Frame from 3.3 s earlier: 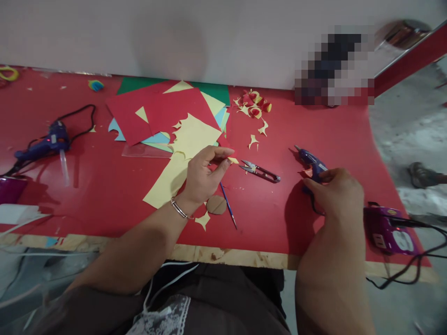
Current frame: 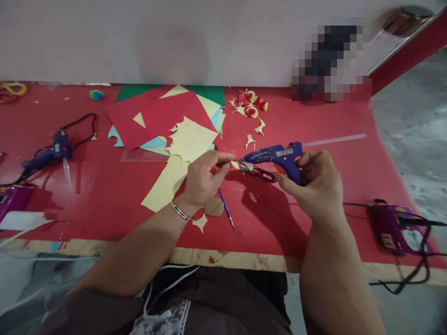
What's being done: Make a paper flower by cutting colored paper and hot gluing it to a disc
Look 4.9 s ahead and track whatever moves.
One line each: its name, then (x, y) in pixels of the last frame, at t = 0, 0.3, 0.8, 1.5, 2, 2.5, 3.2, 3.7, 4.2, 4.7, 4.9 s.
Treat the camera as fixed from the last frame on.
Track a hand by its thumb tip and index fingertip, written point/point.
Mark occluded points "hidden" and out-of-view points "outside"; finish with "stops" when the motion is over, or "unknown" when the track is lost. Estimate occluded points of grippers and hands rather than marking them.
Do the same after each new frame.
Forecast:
blue hot glue gun: (281, 155) (281, 156) (298, 149) (294, 156) (297, 162) stops
small red and yellow paper petal: (234, 163) (233, 160) (225, 157) (229, 169) (239, 176) (240, 177) (241, 178) (241, 177) (245, 177) (242, 178) (241, 178)
left hand: (228, 164)/(234, 160) (229, 163)/(231, 158) (227, 160)/(222, 155) (229, 174)/(225, 170) (239, 180)/(238, 177) (243, 174)/(241, 172) (245, 175)/(240, 175) (243, 176)/(240, 173) (245, 175)/(243, 179) (242, 175)/(239, 179) (242, 175)/(237, 179)
right hand: (277, 177)/(300, 168) (275, 177)/(298, 168) (290, 165)/(319, 161) (301, 158)/(308, 163) (241, 183)/(240, 183) (243, 181)/(245, 181) (239, 183)/(242, 183) (242, 181)/(242, 182) stops

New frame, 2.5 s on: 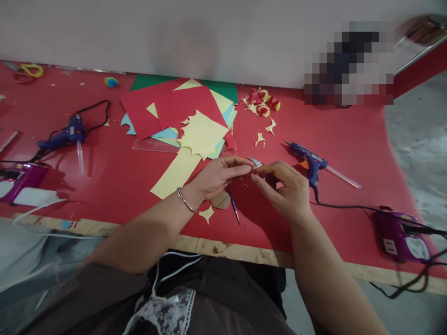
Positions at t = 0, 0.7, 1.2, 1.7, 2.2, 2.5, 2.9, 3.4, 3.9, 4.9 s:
blue hot glue gun: (309, 160) (309, 160) (309, 160) (309, 160) (309, 160) (309, 160) (309, 160) (309, 159) (309, 158) (273, 162)
small red and yellow paper petal: (251, 171) (252, 172) (251, 172) (255, 172) (252, 173) (251, 173) (249, 172) (243, 170) (242, 169) (232, 173)
left hand: (254, 169)/(252, 167) (257, 169)/(250, 170) (253, 171)/(250, 168) (257, 169)/(254, 173) (253, 170)/(249, 174) (253, 169)/(247, 174) (249, 170)/(245, 169) (241, 166)/(242, 165) (238, 167)/(238, 161) (230, 167)/(231, 168)
right hand: (253, 175)/(255, 176) (250, 177)/(252, 178) (252, 175)/(251, 177) (256, 173)/(255, 177) (254, 176)/(253, 177) (254, 176)/(253, 177) (254, 174)/(254, 175) (302, 164)/(321, 169) (297, 164)/(324, 164) (276, 179)/(287, 167)

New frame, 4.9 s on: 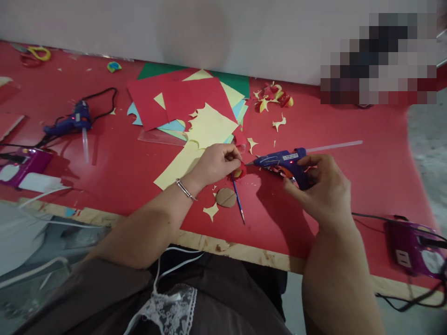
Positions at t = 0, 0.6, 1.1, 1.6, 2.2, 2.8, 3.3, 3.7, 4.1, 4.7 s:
blue hot glue gun: (286, 161) (283, 162) (284, 161) (284, 161) (286, 160) (287, 160) (294, 157) (325, 153) (320, 161) (326, 163)
small red and yellow paper petal: (240, 170) (240, 173) (240, 172) (241, 172) (240, 171) (240, 170) (246, 166) (250, 163) (250, 162) (257, 167)
left hand: (238, 164)/(239, 165) (238, 166)/(239, 168) (237, 166)/(239, 167) (237, 166)/(240, 167) (238, 165)/(240, 166) (237, 164)/(241, 165) (243, 160)/(243, 161) (246, 159)/(245, 157) (244, 158)/(244, 156) (252, 164)/(250, 163)
right hand: (286, 180)/(299, 168) (286, 181)/(295, 169) (289, 181)/(296, 168) (289, 180)/(295, 169) (288, 181)/(295, 166) (289, 180)/(297, 167) (291, 177)/(304, 166) (317, 169)/(340, 164) (313, 169)/(336, 171) (258, 176)/(266, 173)

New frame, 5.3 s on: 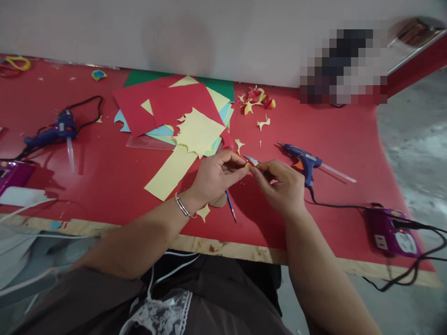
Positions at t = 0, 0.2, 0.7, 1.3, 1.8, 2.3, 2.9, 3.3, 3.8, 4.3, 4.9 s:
small red and yellow paper petal: (249, 167) (249, 167) (249, 167) (248, 166) (232, 152) (232, 170) (233, 166) (230, 152) (230, 157) stops
brown cardboard disc: (218, 200) (218, 200) (218, 200) (218, 200) (217, 196) (216, 192) (224, 186) (233, 177) (245, 165) (249, 164) (254, 158)
left hand: (250, 172)/(245, 168) (251, 171)/(245, 168) (254, 171)/(244, 172) (251, 170)/(240, 163) (231, 153)/(224, 148) (224, 147)/(224, 148) (233, 170)/(240, 170) (229, 155)/(230, 149) (231, 157)/(227, 159) (235, 159)/(229, 161) (232, 159)/(226, 154)
right hand: (252, 168)/(255, 177) (251, 168)/(254, 176) (250, 169)/(252, 176) (250, 168)/(251, 177) (215, 202)/(221, 192) (217, 197)/(221, 195) (228, 192)/(225, 196) (232, 188)/(224, 187) (250, 171)/(247, 170) (255, 169)/(251, 172) (260, 165)/(256, 164)

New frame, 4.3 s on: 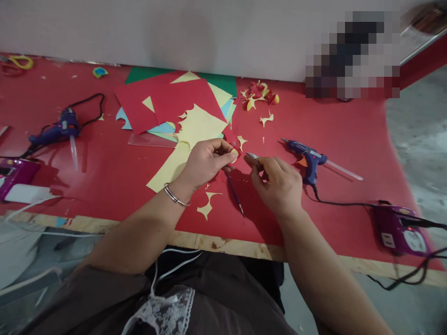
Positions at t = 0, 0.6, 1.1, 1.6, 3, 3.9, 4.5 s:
small red and yellow paper petal: (234, 154) (233, 154) (222, 186) (220, 188) (220, 188) (220, 188) hidden
brown cardboard disc: (252, 161) (258, 154) (246, 168) stops
thread snips: (255, 156) (255, 156) (255, 156) (255, 156) (262, 165) (273, 152) (263, 159)
yellow paper strip: (168, 168) (168, 168) (168, 168) (168, 168) (175, 168) (177, 175) (220, 182)
left hand: (237, 155)/(232, 158) (234, 156)/(228, 150) (229, 180)/(219, 186) (215, 153)/(213, 159) (178, 164)/(171, 156) (175, 173)/(173, 171) (216, 184)/(217, 177)
right hand: (258, 165)/(254, 169) (263, 161)/(259, 160) (260, 173)/(252, 169) (259, 172)/(253, 168) (264, 168)/(271, 170) (270, 163)/(274, 160) (249, 170)/(250, 173)

